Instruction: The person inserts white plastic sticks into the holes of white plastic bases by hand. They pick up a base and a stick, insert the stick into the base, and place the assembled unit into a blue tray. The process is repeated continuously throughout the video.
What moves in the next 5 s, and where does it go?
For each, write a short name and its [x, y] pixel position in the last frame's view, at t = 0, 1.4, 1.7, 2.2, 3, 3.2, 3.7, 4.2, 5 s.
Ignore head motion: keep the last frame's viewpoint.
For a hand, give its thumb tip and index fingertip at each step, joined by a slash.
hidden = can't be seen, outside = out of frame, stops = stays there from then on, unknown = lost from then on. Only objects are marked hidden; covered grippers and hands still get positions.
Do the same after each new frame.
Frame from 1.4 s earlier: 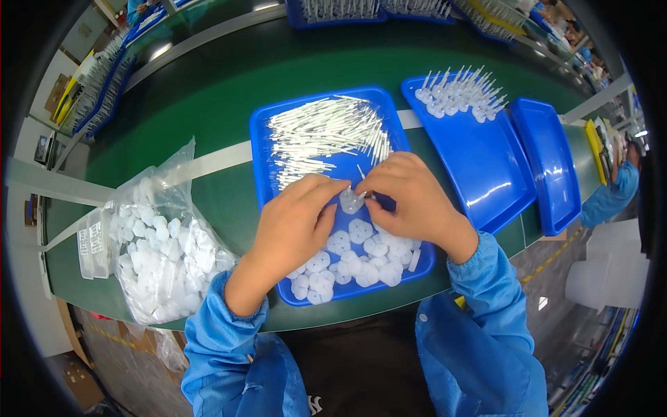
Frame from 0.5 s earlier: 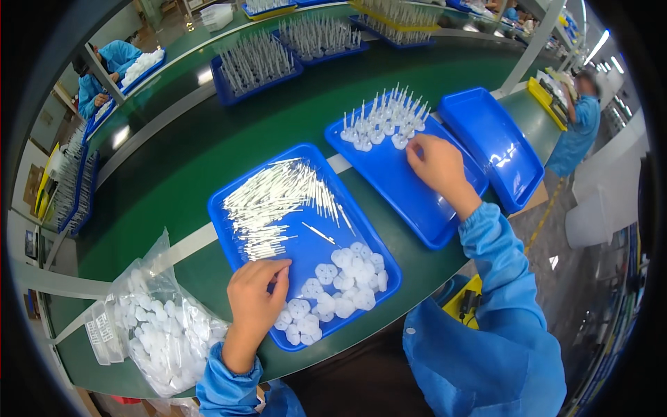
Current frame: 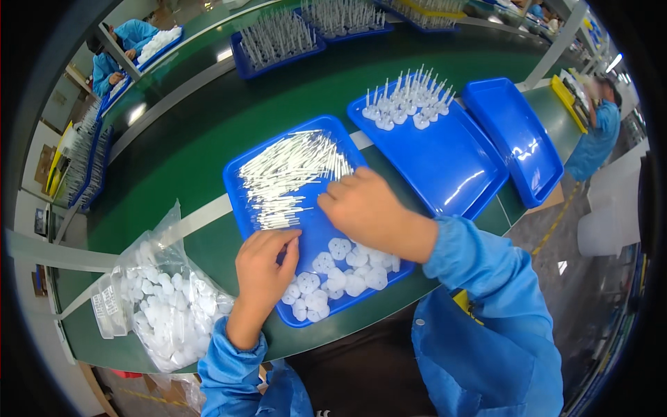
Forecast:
white plastic base: hidden [271, 208] [268, 204] [274, 203] [287, 210] [289, 210] [297, 213] [300, 217] [314, 225]
thin white plastic stick: hidden [294, 209] [296, 206] [306, 205] [302, 205] [312, 206] hidden hidden [303, 203]
left hand: [294, 241]/[297, 234] [274, 214]/[270, 188] [270, 215]/[260, 190] [280, 216]/[272, 191] [289, 225]/[281, 196] [292, 226]/[282, 198] [303, 227]/[292, 199] [301, 227]/[298, 202] [308, 236]/[308, 204]
right hand: [335, 214]/[335, 206] [296, 215]/[285, 202] [305, 213]/[295, 201] [305, 212]/[300, 201] [304, 208]/[304, 206] [303, 208]/[302, 206] [310, 219]/[300, 196] [310, 221]/[302, 203] [322, 226]/[321, 215]

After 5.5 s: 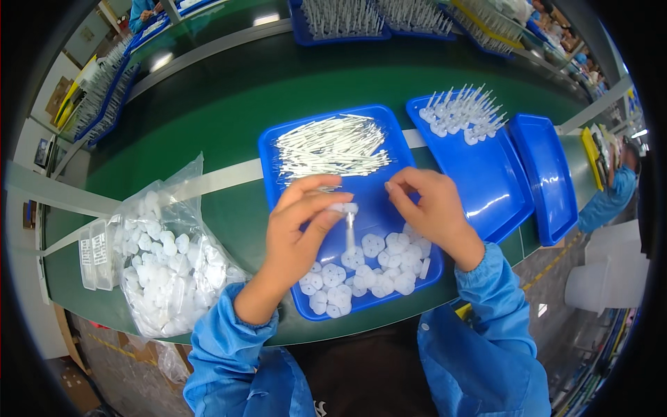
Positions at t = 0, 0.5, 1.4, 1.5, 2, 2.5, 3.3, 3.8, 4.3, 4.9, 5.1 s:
white plastic base: [343, 208] [322, 193] [323, 192] [323, 189] [323, 187] [334, 194] [333, 196] [340, 204] [341, 203] [316, 199] [317, 185]
thin white plastic stick: [350, 234] [335, 223] [342, 221] [342, 221] [347, 213] [352, 221] hidden hidden hidden hidden hidden
thin white plastic stick: hidden hidden [358, 200] [359, 202] [347, 192] [345, 196] [364, 202] hidden hidden [317, 223] [334, 214]
thin white plastic stick: hidden hidden hidden hidden hidden hidden hidden hidden hidden [362, 190] [347, 192]
small bunch of white sticks: hidden [312, 201] [305, 203] [303, 203] [307, 199] [310, 202] [315, 207] hidden hidden hidden [303, 217]
left hand: [334, 213]/[343, 194] [322, 198]/[323, 176] [326, 201]/[329, 173] [324, 199]/[326, 172] [324, 199]/[325, 170] [332, 206]/[336, 180] [341, 210]/[333, 180] [346, 222]/[343, 179] [341, 217]/[342, 185] [307, 193]/[313, 169] [318, 202]/[321, 161]
right hand: [386, 195]/[391, 194] [366, 179]/[365, 174] [353, 207]/[353, 195] [354, 206]/[354, 195] [357, 200]/[357, 192] [346, 205]/[351, 202] [351, 202]/[354, 192] [353, 204]/[353, 191] [366, 213]/[365, 195] [364, 193]/[361, 184] [349, 197]/[349, 183]

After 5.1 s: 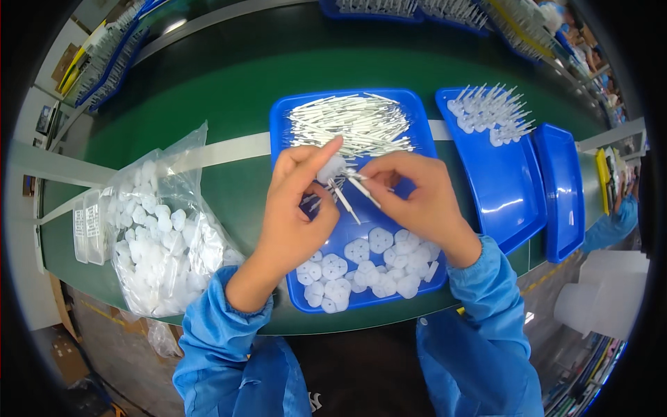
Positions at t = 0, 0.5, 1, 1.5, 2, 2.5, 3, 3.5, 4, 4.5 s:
white plastic base: [330, 169] [333, 172] [346, 180] [346, 186] [344, 181] [359, 194] [365, 197] [380, 207] [476, 146] [484, 141]
thin white plastic stick: [346, 203] [358, 201] [361, 207] [364, 212] hidden hidden hidden hidden hidden hidden
small bunch of white sticks: [312, 202] [305, 203] [312, 205] [313, 213] [314, 204] hidden hidden hidden [324, 192] [324, 192]
left hand: [329, 187]/[338, 143] [329, 190]/[336, 151] [336, 197]/[352, 165] [336, 202]/[347, 172] [354, 201]/[347, 164] [357, 211]/[368, 171] [350, 212]/[366, 160] [360, 214]/[379, 188] [341, 230]/[351, 216] [370, 254]/[375, 231]
right hand: [365, 186]/[366, 171] [371, 198]/[365, 181] [362, 199]/[368, 195] [363, 192]/[371, 194] [370, 192]/[370, 169] [368, 192]/[370, 179] [377, 205]/[376, 191] [396, 212]/[396, 204] [476, 161]/[479, 158] [467, 171]/[469, 164]

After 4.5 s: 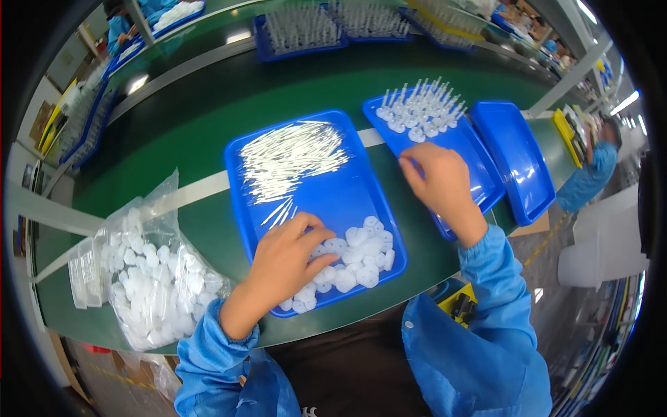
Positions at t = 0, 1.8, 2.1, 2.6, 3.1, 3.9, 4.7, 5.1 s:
white plastic base: [335, 248] [292, 199] [291, 200] [289, 195] [300, 205] [278, 192] [277, 193] [284, 199]
thin white plastic stick: hidden [305, 194] [300, 194] hidden hidden [298, 219] [304, 209] [305, 223]
left hand: [331, 257]/[330, 235] [292, 211]/[293, 182] [291, 213]/[290, 184] [295, 215]/[284, 183] [297, 220]/[301, 188] [279, 205]/[276, 176] [280, 206]/[276, 180] [286, 211]/[286, 184]
right hand: [404, 165]/[405, 158] [308, 201]/[315, 195] [306, 198]/[314, 198] [309, 200]/[304, 177] [310, 203]/[310, 192] [311, 202]/[310, 192] [310, 202]/[307, 196] [302, 206]/[307, 201]

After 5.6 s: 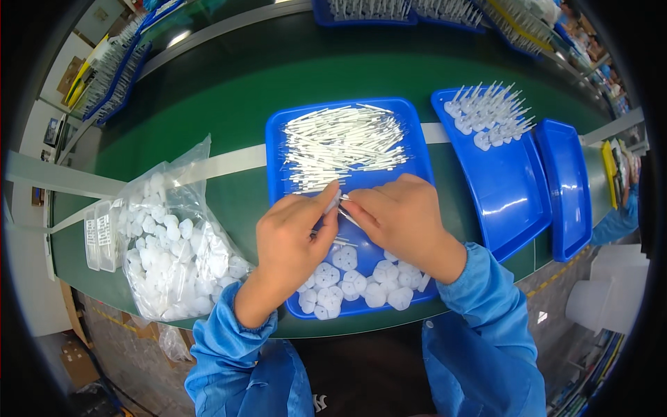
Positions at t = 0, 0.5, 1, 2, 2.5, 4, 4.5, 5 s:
white plastic base: [332, 202] [335, 203] [336, 207] [347, 216] [307, 213] [320, 188] [331, 201] [333, 202]
thin white plastic stick: [350, 218] [360, 223] hidden hidden [300, 249] [337, 219] [347, 228] [358, 230]
thin white plastic stick: [346, 198] [369, 205] hidden hidden [317, 238] [343, 215] [354, 225] [361, 226]
thin white plastic stick: hidden hidden hidden hidden [337, 217] [348, 196] [365, 207] [370, 205]
left hand: [331, 212]/[336, 185] [339, 217]/[338, 189] [347, 225]/[340, 186] [351, 231]/[353, 197] [304, 198]/[314, 179] [317, 203]/[323, 171] [323, 213]/[335, 184] [329, 219]/[333, 186]
right hand: [349, 206]/[360, 207] [349, 207]/[353, 202] [355, 214]/[351, 183] [371, 217]/[372, 204] [347, 220]/[344, 210] [352, 209]/[352, 198] [349, 203]/[357, 201] [347, 206]/[351, 200]

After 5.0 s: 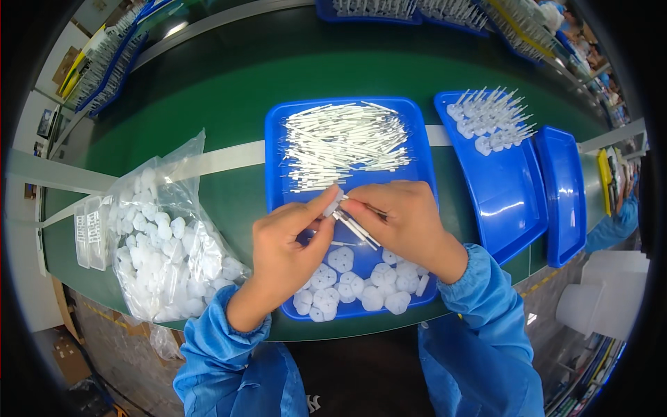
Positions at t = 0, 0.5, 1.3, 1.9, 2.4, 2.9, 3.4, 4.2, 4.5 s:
white plastic base: [333, 203] [338, 205] [316, 185] [329, 218] [349, 230] [470, 156] stops
white plastic base: [341, 259] [341, 259] [341, 259] [341, 259] [341, 259] [341, 259] [341, 259] [330, 181] [328, 176]
thin white plastic stick: [357, 232] [346, 229] [325, 222] hidden hidden hidden hidden hidden hidden
thin white plastic stick: [361, 228] [349, 223] [328, 214] hidden hidden hidden hidden hidden hidden
thin white plastic stick: [370, 207] [361, 208] [345, 210] hidden hidden hidden hidden hidden hidden
thin white plastic stick: hidden hidden [380, 205] [380, 205] [380, 205] [380, 205] [380, 205] [374, 190] [370, 198]
left hand: [327, 220]/[333, 187] [339, 225]/[336, 187] [311, 203]/[318, 175] [321, 197]/[339, 191] [334, 227]/[341, 210] [323, 241]/[334, 236] [324, 237]/[335, 228] [330, 189]/[335, 162] [329, 189]/[328, 156]
right hand: [346, 207]/[351, 202] [356, 212]/[353, 186] [365, 234]/[368, 220] [354, 221]/[348, 208] [363, 231]/[364, 225] [476, 167]/[479, 164] [423, 200]/[422, 195] [362, 192]/[364, 179] [360, 199]/[359, 186]

